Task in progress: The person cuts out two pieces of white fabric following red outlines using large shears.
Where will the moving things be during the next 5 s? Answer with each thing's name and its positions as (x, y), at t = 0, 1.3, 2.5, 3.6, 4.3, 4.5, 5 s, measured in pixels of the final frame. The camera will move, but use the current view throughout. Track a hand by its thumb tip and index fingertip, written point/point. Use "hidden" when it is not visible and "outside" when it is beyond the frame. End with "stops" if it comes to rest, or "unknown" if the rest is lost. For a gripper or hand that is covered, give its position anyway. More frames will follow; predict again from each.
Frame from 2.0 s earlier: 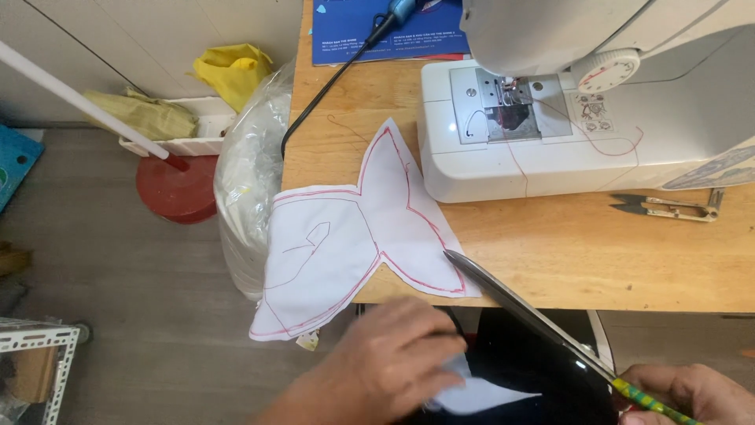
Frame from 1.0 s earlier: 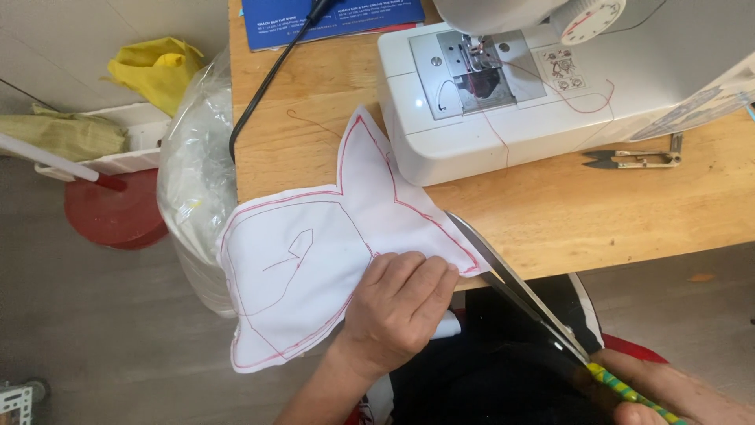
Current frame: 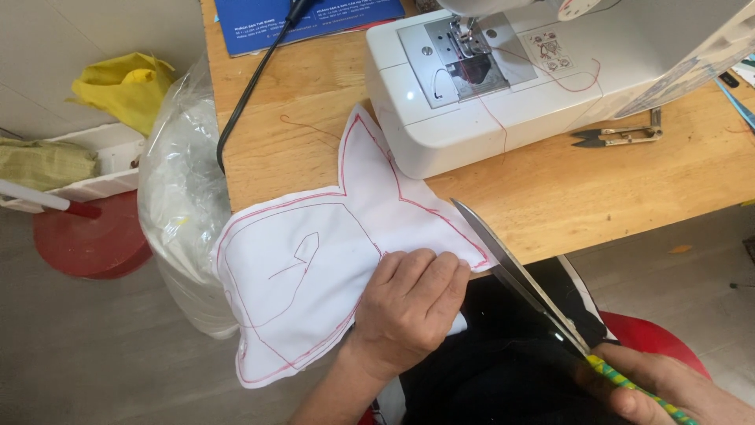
white fish-shaped fabric with red outline: (335, 254) (344, 243) (343, 237) (347, 234) (350, 226) stops
large shears with green-yellow handles: (566, 331) (580, 339) (568, 328) (571, 314) (572, 299) (568, 300) (576, 296)
left hand: (449, 261)/(460, 268) (449, 258)/(456, 276) (442, 259)/(454, 278) (448, 276)/(454, 287) stops
right hand: (605, 390)/(563, 383) (628, 395)/(578, 380) (619, 380)/(568, 375) (629, 363)/(618, 382) (629, 347)/(618, 357) (627, 350)/(614, 357) (631, 337)/(641, 361)

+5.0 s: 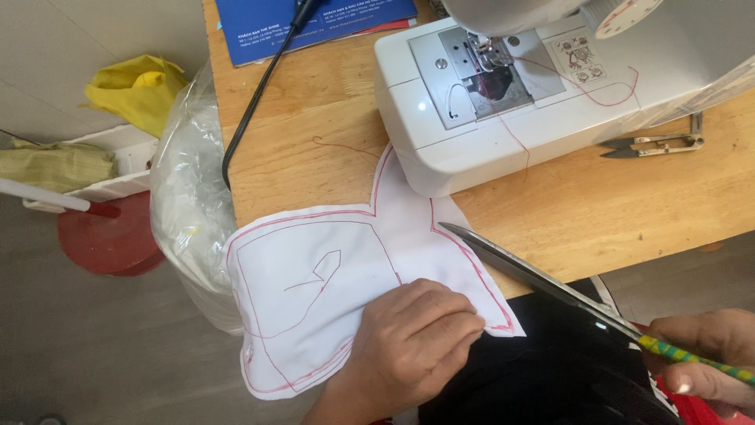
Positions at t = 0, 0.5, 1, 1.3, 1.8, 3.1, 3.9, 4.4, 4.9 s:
white fish-shaped fabric with red outline: (357, 273) (359, 261) (360, 284) (364, 278) (375, 286) (393, 289) stops
large shears with green-yellow handles: (604, 316) (614, 329) (616, 337) (599, 342) (555, 340) (554, 343) (551, 320) (562, 324) (545, 308)
left hand: (471, 320)/(476, 327) (393, 345)/(402, 270) (403, 311)/(425, 291) (400, 317)/(425, 294) (399, 330)/(428, 301) (420, 321)/(438, 293) (424, 327)/(441, 296) (417, 323)/(440, 299) (418, 330)/(442, 303)
right hand: (666, 368)/(676, 390) (676, 374)/(669, 386) (695, 373)/(691, 396) (681, 380)/(643, 402) (627, 389)/(592, 407) (600, 395)/(591, 413) (605, 369)/(596, 390) (612, 374)/(627, 401) (592, 353)/(594, 375)

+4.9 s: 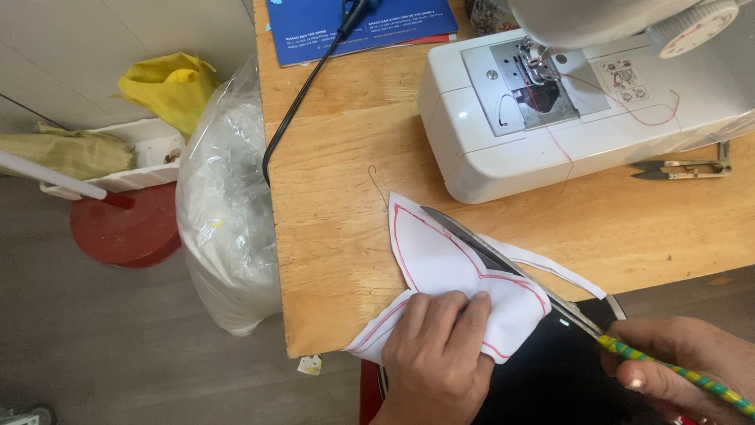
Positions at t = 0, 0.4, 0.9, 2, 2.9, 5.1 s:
white fish-shaped fabric with red outline: (432, 284) (430, 289) (429, 291) (431, 297) (371, 304) (405, 197)
large shears with green-yellow handles: (571, 316) (570, 312) (564, 300) (552, 288) (630, 325) hidden
thin white fabric strip: (557, 269) (557, 269) (557, 269) (557, 269) (613, 279) hidden
left hand: (460, 321)/(484, 297) (459, 322)/(483, 304) (451, 328)/(481, 306) (447, 359)/(475, 320) (329, 255)/(342, 234) (526, 271)/(499, 247)
right hand: (621, 361)/(619, 386) (631, 354)/(617, 382) (608, 345)/(630, 365) (598, 329)/(621, 346) (691, 377)/(683, 383) unknown

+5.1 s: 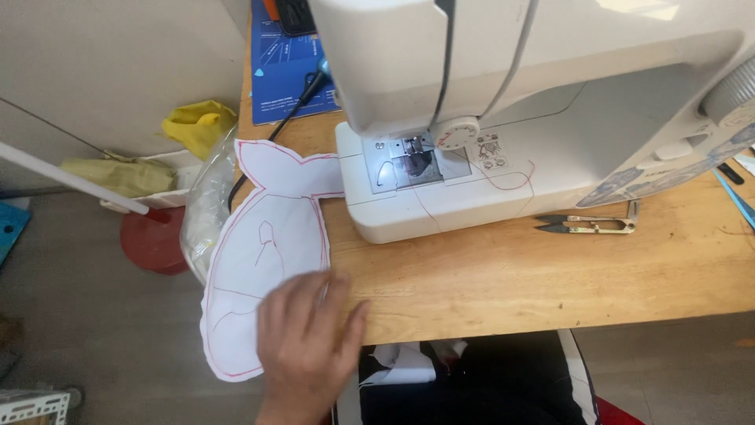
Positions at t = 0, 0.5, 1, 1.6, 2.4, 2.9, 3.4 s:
white fish-shaped fabric with red outline: (269, 242) (271, 272) (283, 285) (271, 304) (298, 315) (294, 296) (300, 314)
left hand: (368, 306)/(347, 285) (319, 296)/(319, 302) (264, 320)/(271, 295) (280, 365)/(269, 362) (228, 239)/(222, 243) (355, 356)/(332, 356) (305, 328)/(299, 327)

